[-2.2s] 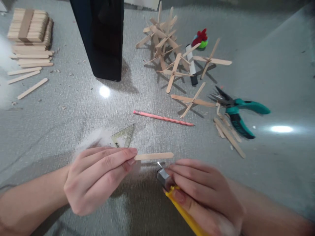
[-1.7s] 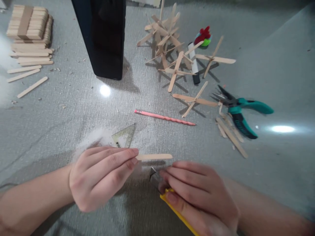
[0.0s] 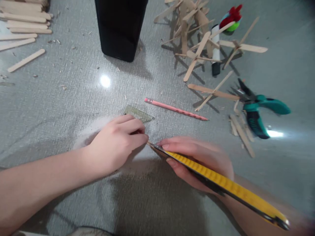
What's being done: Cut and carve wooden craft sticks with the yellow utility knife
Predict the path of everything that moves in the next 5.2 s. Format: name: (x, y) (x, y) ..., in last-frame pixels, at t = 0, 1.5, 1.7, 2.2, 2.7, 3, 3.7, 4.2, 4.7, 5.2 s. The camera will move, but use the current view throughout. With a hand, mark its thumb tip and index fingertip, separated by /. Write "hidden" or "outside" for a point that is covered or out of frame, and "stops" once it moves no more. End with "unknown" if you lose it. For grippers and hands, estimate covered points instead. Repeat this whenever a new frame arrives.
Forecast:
yellow utility knife: (213, 180) (189, 192) (187, 194) (183, 201) (167, 202) (165, 207) (160, 205) (193, 212) (237, 220) (262, 180)
wooden craft stick: (152, 146) (151, 148) (151, 146) (157, 150) (168, 174) (168, 184) (167, 182) (163, 145) (166, 148) (155, 134)
left hand: (144, 139)/(144, 146) (147, 141)/(143, 144) (146, 142)/(142, 145) (145, 145)/(143, 147) (148, 167)/(158, 174) (150, 181)/(165, 188) (147, 170)/(162, 178) (136, 145)/(140, 153) (144, 153)/(143, 168) (142, 151)/(147, 146)
right hand: (170, 157)/(163, 153) (162, 158)/(157, 165) (159, 158)/(160, 167) (159, 169)/(156, 172) (161, 193)/(163, 193) (169, 201)/(163, 200) (159, 201)/(152, 200) unknown

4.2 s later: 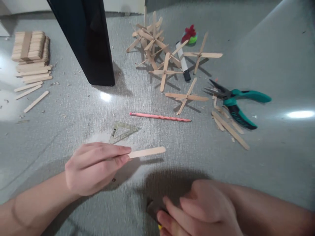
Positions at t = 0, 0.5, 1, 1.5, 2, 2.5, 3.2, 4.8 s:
yellow utility knife: (180, 211) (212, 213) (221, 173) (214, 167) (195, 179) (182, 183) (179, 196) (176, 187)
wooden craft stick: (144, 153) (147, 155) (143, 143) (146, 147) (140, 155) stops
left hand: (122, 156)/(125, 163) (129, 162)/(129, 175) (133, 160)/(137, 155) (137, 157)/(150, 146) (140, 170)/(150, 142) (142, 169)/(150, 143) (140, 166)/(150, 143) (144, 166)/(152, 142)

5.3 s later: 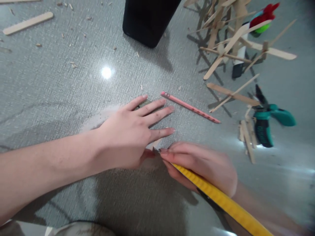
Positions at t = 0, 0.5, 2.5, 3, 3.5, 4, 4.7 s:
yellow utility knife: (217, 197) hidden (219, 193) (208, 200) (212, 199) (216, 197) (224, 191)

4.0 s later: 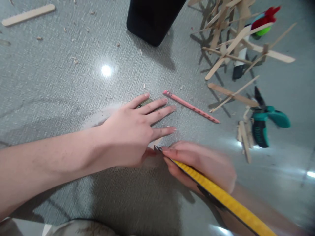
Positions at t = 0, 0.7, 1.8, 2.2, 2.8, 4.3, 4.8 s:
yellow utility knife: (217, 195) (225, 189) (272, 189) (243, 196) (231, 193) (226, 194) (222, 203)
wooden craft stick: (156, 143) (155, 142) (166, 140) (158, 147) stops
left hand: (155, 153)/(172, 130) (155, 153)/(172, 130) (157, 144)/(165, 141) (149, 156)/(174, 138) (155, 157)/(171, 138) (155, 158)/(172, 138) (152, 157)/(172, 140)
right hand: (168, 158)/(161, 158) (173, 157)/(167, 153) (194, 151)/(194, 148) (179, 160)/(175, 158) (173, 158)/(168, 155) (171, 161)/(166, 157) (171, 162)/(166, 164)

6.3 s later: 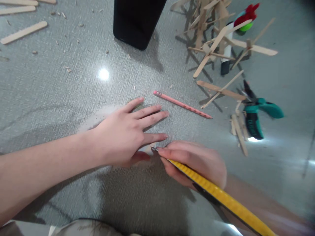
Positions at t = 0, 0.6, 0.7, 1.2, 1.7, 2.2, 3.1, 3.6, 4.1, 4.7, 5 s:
yellow utility knife: (212, 193) (228, 181) (229, 181) (219, 180) (217, 181) (211, 188) (236, 181) (225, 181) (242, 174) (263, 165) (263, 167)
wooden craft stick: (153, 145) (155, 143) (156, 140) (159, 141) (159, 142) (159, 141) (159, 144) (158, 143) (161, 138) (161, 143) (148, 156)
left hand: (148, 157)/(165, 138) (150, 134)/(147, 140) (151, 134)/(147, 140) (153, 141)/(146, 146) (151, 144)/(141, 150) (149, 145)/(139, 150) (153, 141)/(145, 146) (152, 141)/(146, 146) (153, 138)/(148, 138) (157, 149)/(161, 150) (154, 149)/(155, 147)
right hand: (167, 158)/(157, 158) (173, 151)/(170, 148) (172, 151)/(170, 149) (171, 150)/(167, 148) (170, 150)/(165, 149) (171, 156)/(164, 153) (181, 152)/(176, 151) (173, 152)/(167, 150) unknown

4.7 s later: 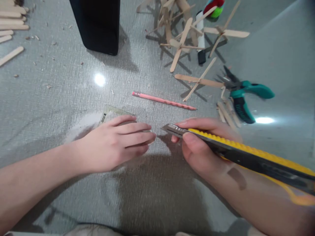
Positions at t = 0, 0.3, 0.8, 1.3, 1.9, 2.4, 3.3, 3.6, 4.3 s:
yellow utility knife: (234, 153) (232, 155) (210, 161) (192, 167) (189, 169) (189, 170) (184, 175) (190, 167) (214, 167)
wooden craft stick: (145, 143) (133, 157) (142, 140) (139, 139) (138, 138) (138, 139) (139, 139) (139, 140) (143, 156)
left hand: (140, 150)/(147, 149) (137, 150)/(141, 147) (132, 136)/(136, 136) (131, 131)/(133, 140) (131, 132)/(132, 141) (129, 131)/(133, 140) (133, 132)/(130, 141) (135, 135)/(133, 138) (136, 158)/(134, 154)
right hand: (180, 133)/(175, 128) (175, 136)/(173, 131) (161, 144)/(157, 142) (151, 147)/(144, 147) (149, 148)/(143, 147) (151, 149)/(142, 148) (148, 149)/(140, 150) (150, 147)/(143, 148) (163, 161)/(156, 162)

